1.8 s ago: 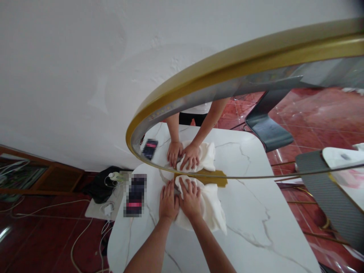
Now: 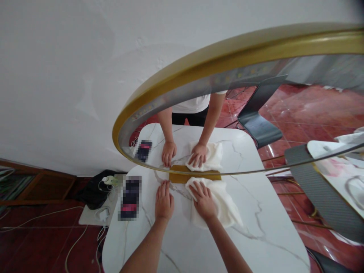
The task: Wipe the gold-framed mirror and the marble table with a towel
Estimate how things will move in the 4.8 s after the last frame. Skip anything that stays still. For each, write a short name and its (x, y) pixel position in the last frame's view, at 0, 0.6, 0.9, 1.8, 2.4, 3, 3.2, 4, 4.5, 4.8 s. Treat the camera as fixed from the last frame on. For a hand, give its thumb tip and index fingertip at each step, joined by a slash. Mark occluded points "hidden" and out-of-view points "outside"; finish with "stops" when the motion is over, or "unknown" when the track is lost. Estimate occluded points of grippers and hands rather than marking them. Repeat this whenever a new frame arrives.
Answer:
white towel: (212, 203) (211, 202) (230, 205) (247, 216) (247, 206) (249, 205) (248, 206) (249, 208) (248, 209) (239, 208)
left hand: (169, 194)/(170, 181) (169, 194)/(170, 181) (169, 194)/(170, 181) (184, 206)/(197, 196) (197, 195)/(203, 183) stops
right hand: (199, 198)/(190, 186) (194, 197)/(188, 186) (213, 196)/(205, 186) (227, 200)/(229, 187) (231, 190)/(232, 175) (231, 195)/(225, 179) (230, 195)/(226, 180) (229, 195)/(227, 180) (228, 198)/(227, 183) (221, 208)/(214, 194)

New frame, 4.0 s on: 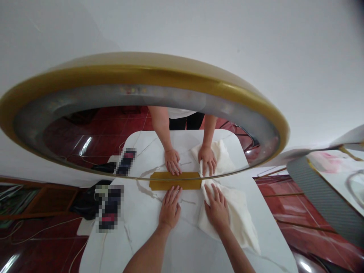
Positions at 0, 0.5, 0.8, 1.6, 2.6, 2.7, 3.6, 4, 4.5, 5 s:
white towel: (227, 215) (226, 215) (217, 215) (203, 248) (178, 226) (177, 222) (162, 258) (155, 254) (152, 229) (152, 219)
left hand: (176, 204)/(181, 189) (176, 203)/(181, 188) (176, 203)/(181, 189) (181, 209)/(184, 195) (171, 220)/(173, 204) (169, 216)/(172, 201) (155, 254)/(158, 234) (148, 256)/(151, 236) (146, 224)/(147, 207) (147, 215)/(148, 199)
right hand: (210, 200)/(206, 185) (208, 203)/(205, 188) (200, 215)/(191, 200) (204, 255)/(206, 227) (172, 241)/(176, 212) unknown

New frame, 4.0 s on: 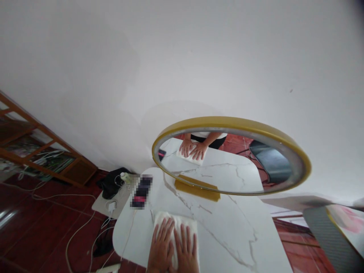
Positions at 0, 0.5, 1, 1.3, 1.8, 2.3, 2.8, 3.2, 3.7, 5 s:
white towel: (175, 241) (175, 219) (176, 212) (181, 224) (212, 262) (217, 246) (215, 225) (226, 228) (241, 233) (258, 216)
left hand: (169, 240)/(175, 224) (170, 214)/(175, 200) (171, 207)/(176, 194) (177, 218)/(181, 204) (206, 251)/(209, 233) (209, 238)/(213, 222) (208, 219)/(212, 205) unknown
right hand: (172, 256)/(176, 231) (170, 228)/(174, 208) (171, 220)/(177, 201) unknown

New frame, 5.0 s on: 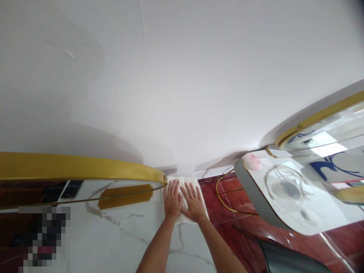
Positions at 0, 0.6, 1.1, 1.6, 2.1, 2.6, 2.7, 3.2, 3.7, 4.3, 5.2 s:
white towel: (184, 199) (188, 235) (161, 263) outside outside (76, 262) (78, 255) (85, 231) (85, 235) (107, 262) (113, 239)
left hand: (178, 194)/(179, 182) (182, 228)/(183, 212) (156, 254)/(159, 236) outside/(102, 252) outside/(64, 264) (74, 254)/(80, 234) (77, 246)/(81, 227) (82, 224)/(86, 205) (84, 228)/(86, 210) (103, 259)/(104, 241) (111, 233)/(114, 216)
right hand: (182, 205)/(182, 187) (186, 242)/(186, 220) (161, 269)/(161, 244) outside/(102, 263) outside outside/(73, 253) (74, 266)/(77, 245) (82, 241)/(87, 224) (82, 247)/(88, 229) outside/(112, 249) (114, 244)/(117, 221)

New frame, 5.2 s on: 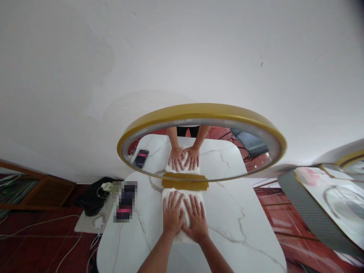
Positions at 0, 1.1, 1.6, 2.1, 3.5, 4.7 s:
white towel: (184, 215) (182, 245) (184, 232) (186, 218) (235, 218) (238, 193)
left hand: (180, 209)/(183, 195) (175, 250)/(181, 232) (178, 231)/(183, 215) (181, 217)/(185, 202) (227, 213)/(232, 200) (231, 190)/(234, 179)
right hand: (183, 220)/(186, 200) (184, 257)/(186, 232) (184, 241)/(187, 217) (187, 224)/(189, 204) (233, 221)/(235, 203) (237, 196)/(239, 181)

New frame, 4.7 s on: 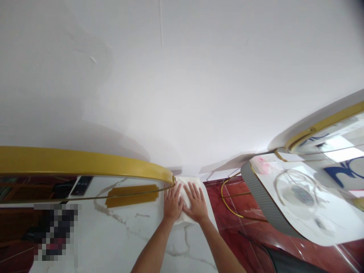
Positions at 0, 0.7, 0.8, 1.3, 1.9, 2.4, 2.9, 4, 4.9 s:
white towel: (185, 199) (194, 257) (190, 262) outside outside outside (80, 259) (107, 266) (100, 245)
left hand: (179, 197)/(182, 184) (189, 250)/(191, 233) (184, 258)/(187, 240) outside/(144, 261) outside/(107, 265) outside/(82, 261) (76, 255)/(82, 236) (104, 263)/(106, 243) (98, 238)/(102, 220)
right hand: (185, 202)/(186, 186) (196, 258)/(196, 233) (192, 266)/(192, 240) outside/(150, 257) outside/(114, 262) outside/(86, 260) (79, 266)/(86, 242) (112, 271)/(113, 250) (101, 250)/(103, 230)

